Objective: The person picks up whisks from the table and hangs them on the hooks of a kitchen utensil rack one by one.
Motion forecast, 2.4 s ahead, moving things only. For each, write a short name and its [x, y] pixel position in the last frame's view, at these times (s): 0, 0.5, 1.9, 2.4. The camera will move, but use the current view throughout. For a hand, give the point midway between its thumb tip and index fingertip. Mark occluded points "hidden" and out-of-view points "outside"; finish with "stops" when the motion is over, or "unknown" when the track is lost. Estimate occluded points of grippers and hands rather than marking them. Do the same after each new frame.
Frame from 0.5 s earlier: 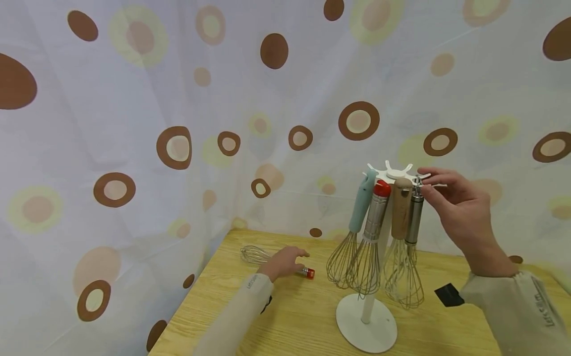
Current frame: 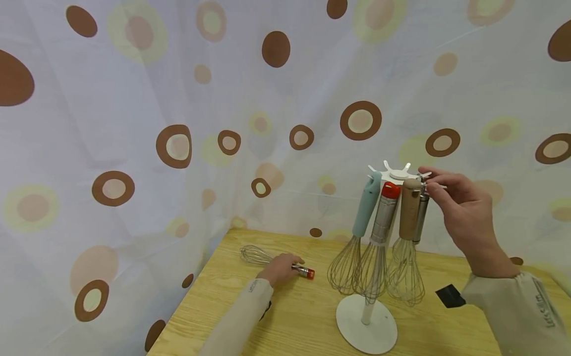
steel whisk with red cap: [277, 263] [277, 266] [317, 226] [337, 216]
left hand: [307, 265] [306, 271] [336, 205] [350, 190]

